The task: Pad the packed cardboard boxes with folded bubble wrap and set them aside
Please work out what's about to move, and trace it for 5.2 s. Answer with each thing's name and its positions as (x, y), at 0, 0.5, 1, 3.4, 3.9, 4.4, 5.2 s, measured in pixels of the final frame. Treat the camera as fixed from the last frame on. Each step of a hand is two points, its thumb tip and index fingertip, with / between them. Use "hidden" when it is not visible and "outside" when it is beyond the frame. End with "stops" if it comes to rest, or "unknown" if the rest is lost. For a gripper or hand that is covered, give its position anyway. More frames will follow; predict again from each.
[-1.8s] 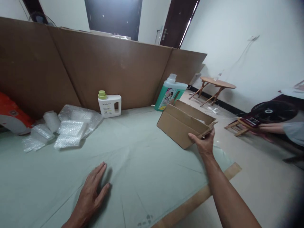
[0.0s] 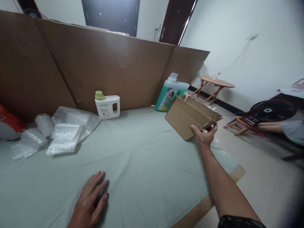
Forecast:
open brown cardboard box: (191, 118) (186, 115) (184, 115) hidden (177, 115) stops
cardboard box with white package: hidden hidden hidden hidden outside (29, 198) (95, 171)
left hand: (104, 193)/(109, 181) (104, 193)/(109, 182) (104, 194)/(109, 182) outside outside outside (13, 179)/(45, 169)
right hand: (190, 126)/(214, 121) (186, 123)/(207, 116) (185, 124)/(205, 116) unknown

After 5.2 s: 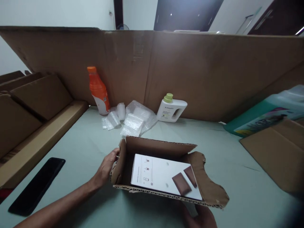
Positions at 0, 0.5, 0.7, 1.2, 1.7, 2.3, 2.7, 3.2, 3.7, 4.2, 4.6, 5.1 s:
cardboard box with white package: (161, 174) (160, 172) (160, 171) (157, 168) (154, 168) (154, 168) (154, 168) (154, 168) (154, 168) (158, 151) stops
narrow bubble wrap sheet: (133, 125) (133, 125) (133, 125) (131, 122) (132, 151) (135, 225) (131, 221) (135, 222) outside outside outside outside
left hand: (112, 148)/(122, 149) (129, 118)/(128, 118) (127, 115)/(124, 117) (128, 113)/(126, 113) unknown

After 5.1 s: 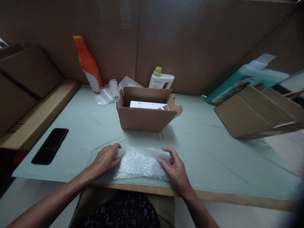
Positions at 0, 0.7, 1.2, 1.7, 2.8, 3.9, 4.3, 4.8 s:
narrow bubble wrap sheet: (141, 163) (141, 171) (139, 157) (138, 154) (140, 145) (125, 103) (127, 103) (129, 103)
left hand: (116, 159)/(119, 151) (122, 163)/(137, 152) (131, 165)/(131, 149) (130, 166)/(136, 157) (140, 151)/(135, 146) (124, 112)/(127, 110) (124, 112)/(126, 110) (127, 121)/(119, 106)
right hand: (160, 158)/(161, 151) (155, 213)/(148, 188) (152, 180)/(154, 159) (144, 164)/(140, 158) (146, 154)/(147, 147) (124, 92)/(124, 94) (124, 103)/(125, 104) (175, 120)/(181, 110)

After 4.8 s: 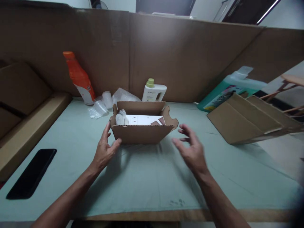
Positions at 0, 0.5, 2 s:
cardboard box with white package: (142, 124) (122, 122) outside
narrow bubble wrap sheet: (122, 118) (95, 115) hidden
left hand: (121, 137)/(112, 121) (107, 136)/(104, 128) (166, 189)/(177, 182)
right hand: (171, 134)/(175, 123) (151, 137)/(153, 127) outside

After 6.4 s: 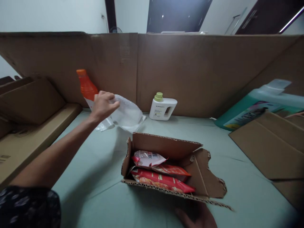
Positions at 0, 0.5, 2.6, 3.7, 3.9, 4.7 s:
cardboard box with red snack packets: (167, 168) (155, 154) (148, 143) (148, 143) (148, 143) (142, 132)
large bubble wrap sheet: (126, 114) (88, 195) (142, 215) (138, 200) (140, 198) (137, 200)
left hand: (117, 102)/(114, 102) (90, 220)/outside outside (130, 218)/(136, 195) outside/(137, 204) (123, 146)/(123, 134)
right hand: (178, 201)/(182, 190) (165, 172)/(172, 164) unknown

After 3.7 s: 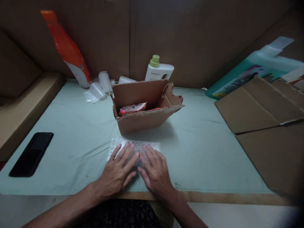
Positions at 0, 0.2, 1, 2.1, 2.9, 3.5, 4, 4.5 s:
cardboard box with red snack packets: (144, 108) (144, 108) (138, 99) (139, 97) (139, 97) (139, 97) (139, 97) (142, 97)
large bubble wrap sheet: (136, 154) (138, 153) (135, 154) (137, 162) (134, 151) (135, 150) (136, 158) (188, 88)
left hand: (130, 165)/(134, 150) (131, 177)/(135, 157) (120, 114)/(119, 103) (128, 138)/(136, 130) (128, 163)/(129, 150) (129, 151)/(129, 142) (134, 156)/(129, 138) (129, 106)/(135, 104)
right hand: (144, 165)/(141, 152) (145, 172)/(141, 157) (155, 114)/(155, 111) (141, 184)/(139, 171) (140, 170)/(133, 164) (139, 162)/(134, 154) (138, 162)/(139, 144) (193, 90)/(188, 80)

